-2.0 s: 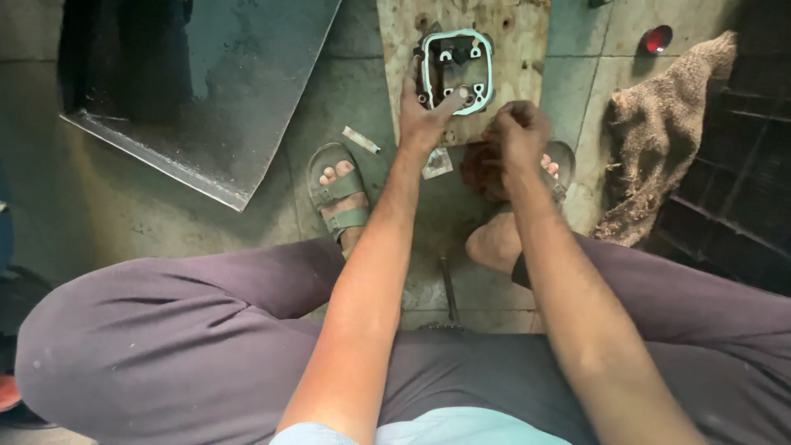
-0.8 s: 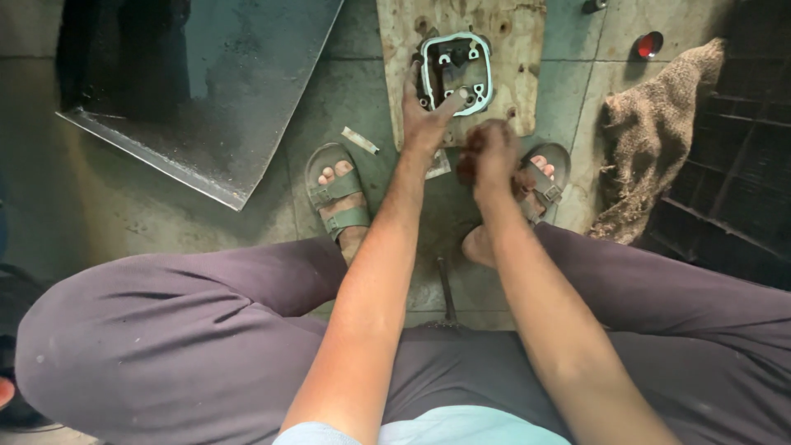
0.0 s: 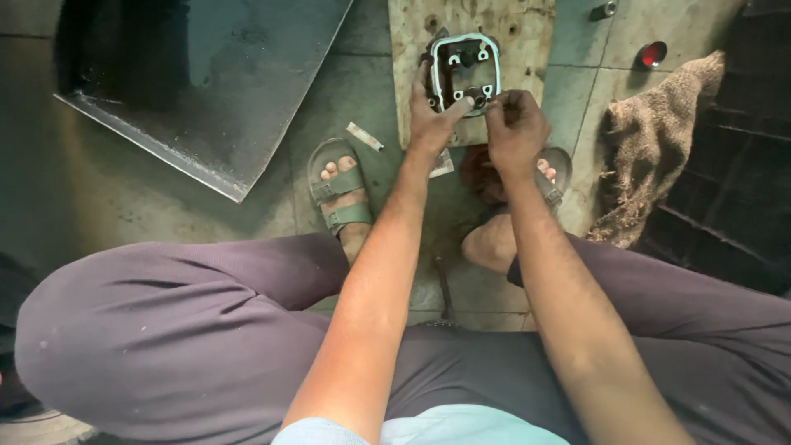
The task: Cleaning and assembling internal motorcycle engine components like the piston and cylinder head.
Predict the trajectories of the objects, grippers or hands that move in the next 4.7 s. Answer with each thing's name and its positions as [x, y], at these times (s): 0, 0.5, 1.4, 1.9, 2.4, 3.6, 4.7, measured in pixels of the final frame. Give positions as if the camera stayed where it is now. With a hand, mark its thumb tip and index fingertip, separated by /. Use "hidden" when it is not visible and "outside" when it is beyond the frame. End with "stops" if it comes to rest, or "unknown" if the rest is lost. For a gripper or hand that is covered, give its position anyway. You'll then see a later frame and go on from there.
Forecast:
right hand: [496, 101]/[499, 101] [478, 100]/[491, 103] [490, 94]/[507, 77] [491, 98]/[497, 76] [483, 96]/[491, 76] [475, 100]/[492, 76] [475, 106]/[489, 83]

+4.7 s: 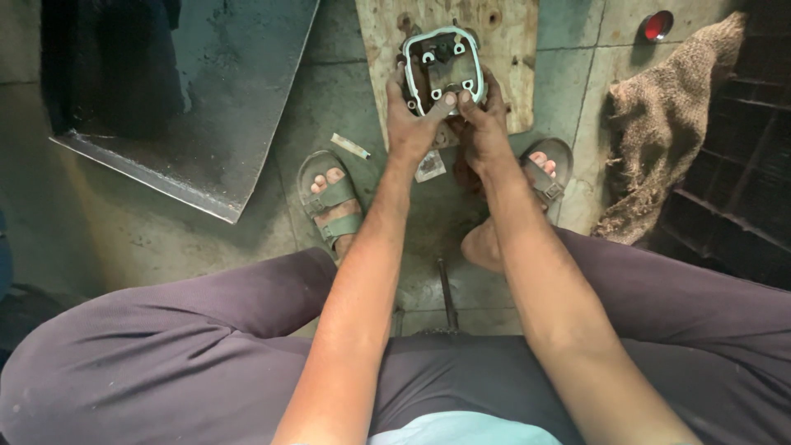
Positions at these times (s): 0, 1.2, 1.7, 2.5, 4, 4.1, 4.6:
right hand: [462, 94]/[478, 64] [456, 94]/[459, 82] [458, 92]/[460, 84] [469, 84]/[472, 63] [458, 95]/[474, 69] stops

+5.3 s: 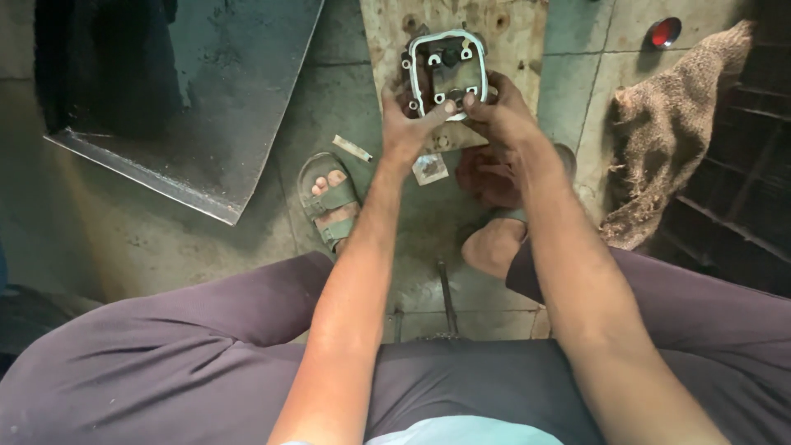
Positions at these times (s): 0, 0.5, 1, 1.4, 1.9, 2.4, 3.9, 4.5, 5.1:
metal cylinder head: [446, 75] [443, 80] [434, 72] [423, 66] [427, 72] [438, 76] [460, 81] [460, 78] [460, 73]
reddish-brown rag: [487, 177] [487, 177] [487, 177] [480, 170] [488, 117] [471, 118] [449, 128] stops
left hand: [450, 104]/[413, 68] [439, 80]/[415, 80] [429, 77]/[410, 62] [417, 73]/[399, 58] [421, 77]/[403, 61] [432, 80]/[414, 59] [453, 78]/[426, 48] [463, 89]/[419, 44] [466, 104]/[464, 77]
right hand: [463, 97]/[476, 74] [467, 92]/[469, 79] [487, 75]/[485, 63] [487, 187]/[475, 168] [479, 100]/[488, 91] [488, 85]/[476, 71] [486, 87]/[493, 76] [472, 101]/[498, 50] [475, 90]/[480, 73]

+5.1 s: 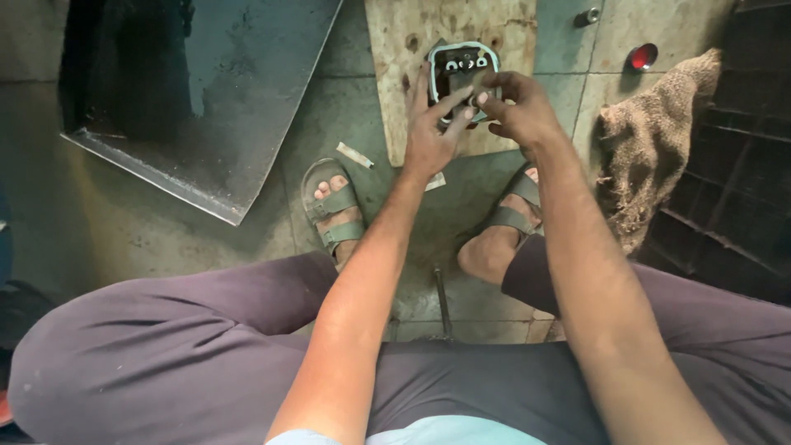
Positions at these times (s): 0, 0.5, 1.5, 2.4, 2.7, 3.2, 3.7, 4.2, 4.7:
metal cylinder head: [463, 84] [464, 88] [462, 86] [462, 82] [459, 83] [463, 88] [487, 124] [509, 121] [446, 99]
left hand: [470, 114]/[467, 88] [474, 109]/[424, 74] [467, 114]/[423, 70] [454, 103]/[426, 71] [449, 103]/[439, 81] [448, 91]/[430, 69] [461, 99]/[468, 74] [494, 197]/[517, 80] [445, 125]/[409, 60]
right hand: [478, 100]/[483, 84] [478, 105]/[478, 95] [475, 105]/[476, 95] [475, 96]/[473, 91] [465, 103]/[471, 93] [634, 83]/[649, 46] [576, 136]/[568, 119] [510, 127]/[497, 106] outside

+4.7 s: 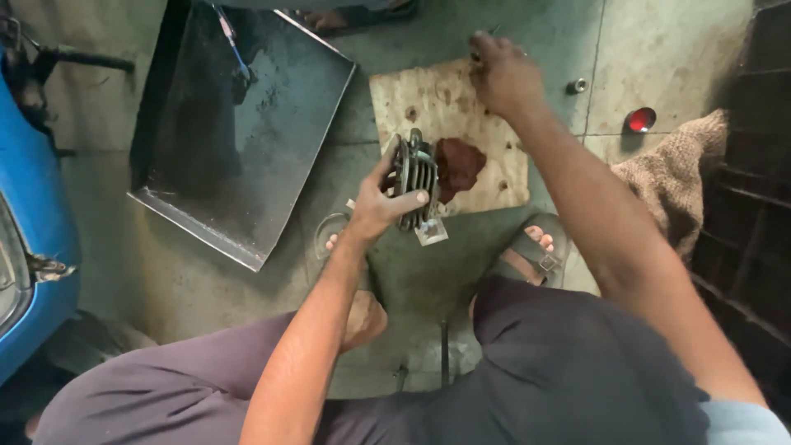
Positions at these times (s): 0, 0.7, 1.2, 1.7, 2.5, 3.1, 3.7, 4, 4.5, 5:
metal cylinder head: [413, 179] [449, 155] [451, 172] [451, 172] [451, 172] [451, 172] [451, 172] [451, 172] [437, 159] [451, 276]
reddish-brown rag: [459, 166] [459, 166] [459, 166] [459, 166] [459, 166] [459, 166] [459, 166] [459, 166] [459, 166] [535, 214]
steel engine valve: [484, 44] [544, 181] [531, 174] [533, 177] [589, 164] [588, 165] [588, 143] [594, 153] [626, 154] outside
left hand: [424, 196]/[399, 139] [491, 192]/[487, 144] [536, 189]/[535, 175] [537, 184]/[529, 170] [596, 181]/[601, 158] [583, 172]/[577, 160] [594, 168]/[593, 162] [618, 178]/[605, 167] [469, 193]/[451, 112] [380, 233]/[469, 160]
right hand: [476, 64]/[479, 32] [541, 204]/[552, 199] [581, 196]/[596, 186] [622, 181]/[637, 165] [618, 194]/[632, 157] [600, 197]/[612, 165] [588, 182]/[613, 167] [610, 172]/[631, 159] [647, 181]/[646, 169] outside

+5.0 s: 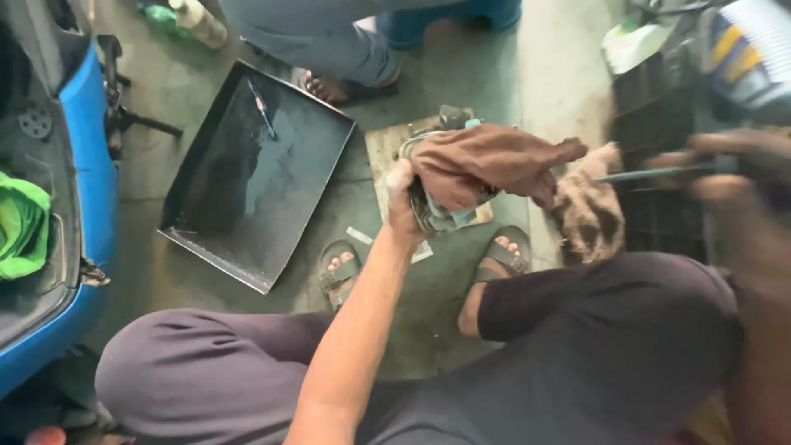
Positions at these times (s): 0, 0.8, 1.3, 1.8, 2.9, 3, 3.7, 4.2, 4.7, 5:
metal cylinder head: [445, 179] [412, 257] [419, 270] [434, 268] [485, 251] [516, 232] [566, 197] [505, 210] [453, 196] [440, 199]
reddish-brown rag: [488, 163] [459, 308] [459, 308] [459, 308] [459, 308] [459, 308] [468, 240] [453, 210] [443, 233] [446, 236]
steel engine valve: [661, 172] [445, 298] [436, 305] [437, 307] hidden hidden hidden hidden hidden hidden
left hand: [403, 166]/[448, 142] [328, 227]/[404, 186] [334, 240]/[415, 192] [364, 251]/[436, 203] [500, 304]/[520, 190] [501, 280]/[500, 164] [456, 198]/[455, 199] [446, 198]/[446, 185] [432, 221]/[433, 210] [422, 199]/[419, 199]
right hand: [705, 178]/[693, 146] [487, 313]/[493, 292] [454, 315]/[462, 305] [452, 298]/[471, 267] [512, 252]/[518, 209] [534, 235]/[535, 200] [603, 216]/[602, 190] [527, 211]/[532, 202] [461, 210]/[468, 200] [456, 232]/[464, 210]

